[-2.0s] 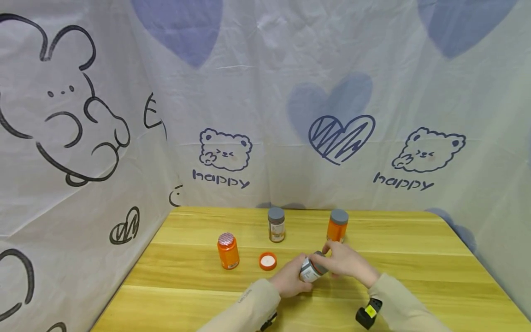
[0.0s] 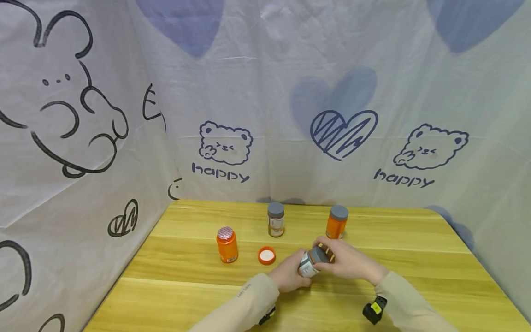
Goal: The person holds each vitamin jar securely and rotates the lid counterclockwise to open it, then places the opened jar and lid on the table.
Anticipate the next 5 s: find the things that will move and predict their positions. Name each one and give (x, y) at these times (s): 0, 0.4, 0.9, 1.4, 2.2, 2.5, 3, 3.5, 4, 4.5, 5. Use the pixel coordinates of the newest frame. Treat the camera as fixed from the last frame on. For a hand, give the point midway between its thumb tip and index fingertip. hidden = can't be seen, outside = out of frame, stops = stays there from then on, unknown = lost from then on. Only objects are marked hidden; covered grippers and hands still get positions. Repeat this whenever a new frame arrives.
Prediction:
right hand: (309, 253) (312, 257) (312, 258) (310, 255) (311, 236) (314, 235) (311, 245) (310, 249) (308, 251) (309, 253) (312, 258)

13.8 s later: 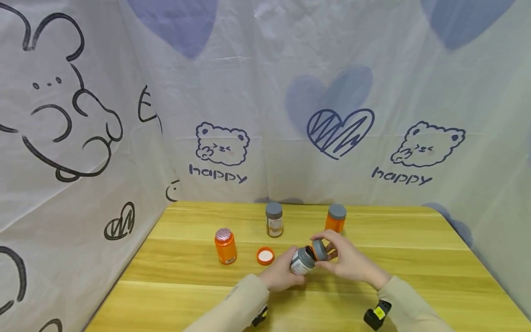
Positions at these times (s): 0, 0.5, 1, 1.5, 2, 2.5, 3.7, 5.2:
white-labeled vitamin jar: (302, 262) (291, 257) (269, 255) (246, 256) (230, 264) (222, 269) (222, 273) (220, 276)
gray lid with orange inside: (319, 250) (312, 244) (298, 244) (285, 252) (272, 261) (266, 275) (263, 285) (264, 285)
left hand: (302, 263) (292, 258) (273, 254) (254, 253) (240, 256) (232, 263) (229, 272) (225, 277)
right hand: (309, 247) (301, 242) (289, 241) (278, 247) (264, 255) (258, 268) (255, 278) (259, 281)

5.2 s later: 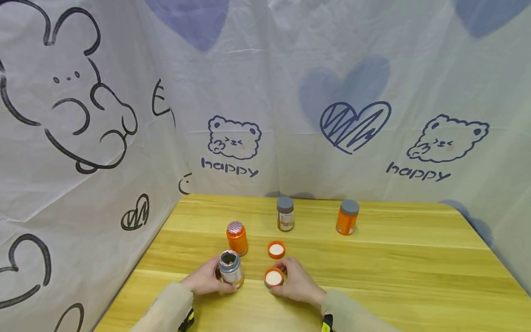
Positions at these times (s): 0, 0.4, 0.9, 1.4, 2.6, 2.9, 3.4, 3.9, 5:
white-labeled vitamin jar with gray lid: (285, 214) (285, 214) (285, 214) (285, 214) (285, 214) (285, 214) (285, 214) (292, 213) (322, 236)
left hand: (236, 270) (236, 270) (236, 268) (228, 248) (294, 176) (294, 181) (286, 195) (289, 199) (319, 229)
right hand: (270, 275) (270, 275) (269, 268) (274, 259) (323, 220) (332, 223) (333, 229) (333, 229) (346, 229)

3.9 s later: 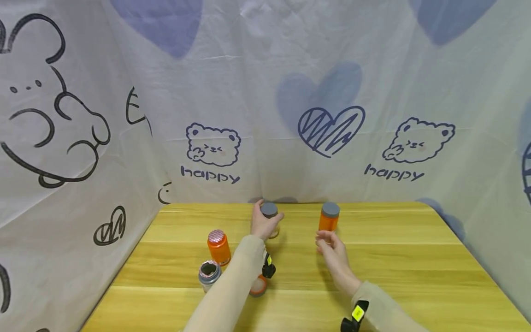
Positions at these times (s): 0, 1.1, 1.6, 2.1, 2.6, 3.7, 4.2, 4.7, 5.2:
white-labeled vitamin jar with gray lid: (270, 219) (301, 240) (308, 244) (313, 252) (317, 254) (318, 265) stops
left hand: (271, 204) (301, 233) (309, 245) (315, 251) (315, 257) (314, 264) stops
right hand: (314, 232) (327, 232) (330, 233) (330, 232) (329, 232) (315, 242) (315, 245) stops

